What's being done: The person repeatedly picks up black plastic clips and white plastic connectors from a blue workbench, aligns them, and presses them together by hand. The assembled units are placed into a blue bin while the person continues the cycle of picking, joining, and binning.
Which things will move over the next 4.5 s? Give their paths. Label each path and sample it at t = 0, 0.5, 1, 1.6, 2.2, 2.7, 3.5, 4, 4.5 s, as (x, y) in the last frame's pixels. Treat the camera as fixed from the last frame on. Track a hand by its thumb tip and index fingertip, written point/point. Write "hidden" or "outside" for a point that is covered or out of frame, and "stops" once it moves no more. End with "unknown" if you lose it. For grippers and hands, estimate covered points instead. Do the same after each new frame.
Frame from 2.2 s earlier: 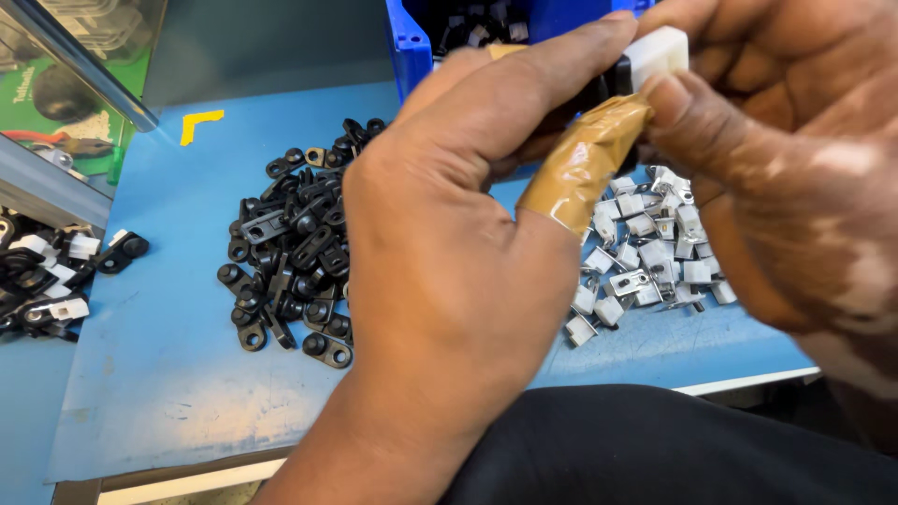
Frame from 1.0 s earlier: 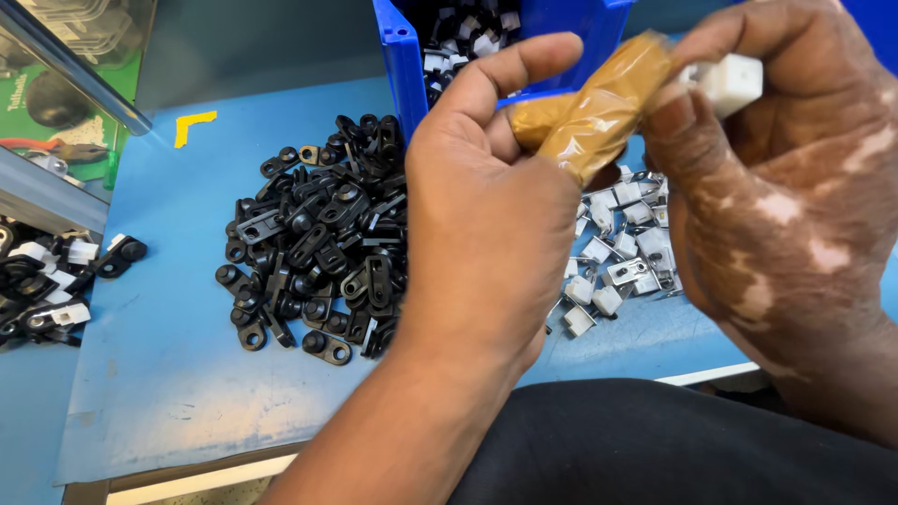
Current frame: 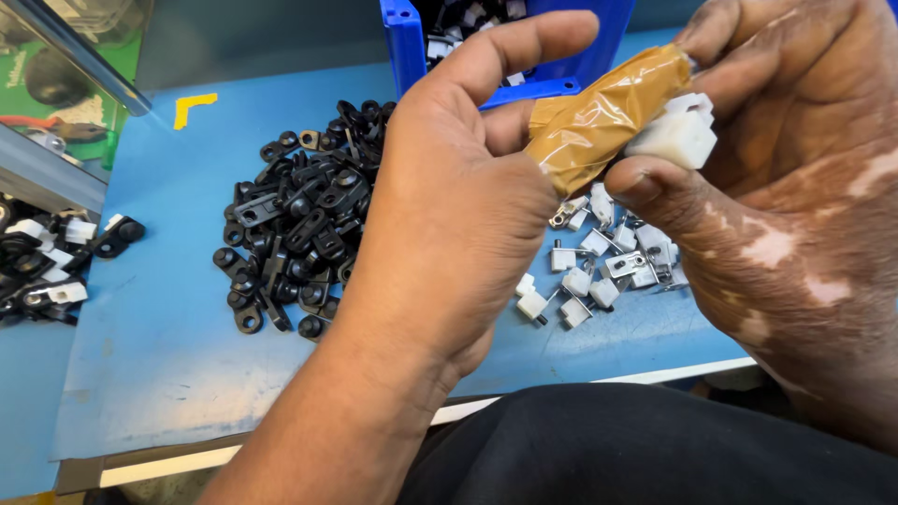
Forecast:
white plastic connector: (676, 135) outside hidden hidden hidden hidden hidden hidden hidden
black plastic clip: hidden hidden (446, 177) (521, 187) (572, 82) (588, 102) (624, 64) (635, 74) (645, 84)
white plastic connector: (525, 285) (525, 285) (544, 230) (576, 138) (602, 58) (628, 56) hidden (665, 109) (687, 116)
left hand: (591, 156)/(574, 73) (456, 225)/(455, 193) (422, 163)/(430, 155) (478, 170)/(504, 165) (571, 133)/(569, 75) (527, 135)/(543, 62) (567, 84)/(569, 22) (631, 75)/outside (602, 37)/(615, 19)
right hand: (632, 195)/(715, 96) (566, 145)/(583, 103) (560, 286)/(504, 286) (596, 170)/(592, 99) (621, 99)/(617, 57) (621, 100)/(651, 44) (623, 20)/(643, 18) (620, 147)/(691, 50) (647, 180)/(753, 72)

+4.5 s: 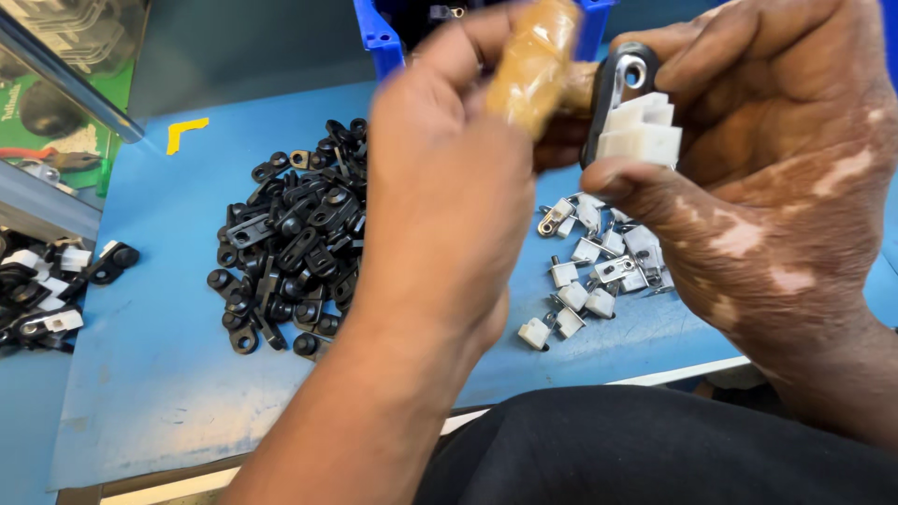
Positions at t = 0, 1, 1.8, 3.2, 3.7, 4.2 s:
black plastic clip: hidden (475, 220) (528, 142) hidden hidden (583, 112)
white plastic connector: (564, 274) hidden (580, 127) (640, 69) (605, 63) (614, 129)
left hand: (564, 58)/(578, 39) (469, 233)/(473, 211) (492, 158)/(529, 177) (534, 101)/(532, 58) (521, 74)/(494, 4) (548, 79)/(556, 43)
right hand: (613, 193)/(708, 86) (578, 275)/(526, 263) (587, 160)/(588, 109) (577, 78)/(585, 52) (583, 120)/(595, 73) (579, 190)/(667, 104)

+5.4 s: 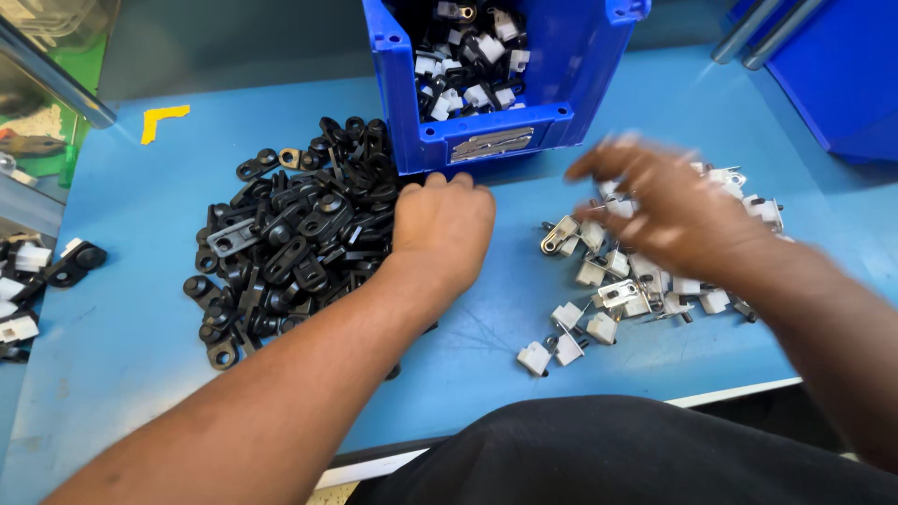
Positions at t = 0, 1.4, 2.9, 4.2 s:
black plastic clip: hidden (563, 261) (571, 206) (562, 107)
white plastic connector: hidden (618, 225) (606, 170) (657, 166)
left hand: (463, 226)/(468, 216) (530, 248)/(545, 222) (544, 190)/(534, 167) (554, 167)/(534, 61)
right hand: (573, 220)/(571, 178) (582, 249)/(573, 195) (602, 211)/(627, 129) (633, 201)/(640, 135)

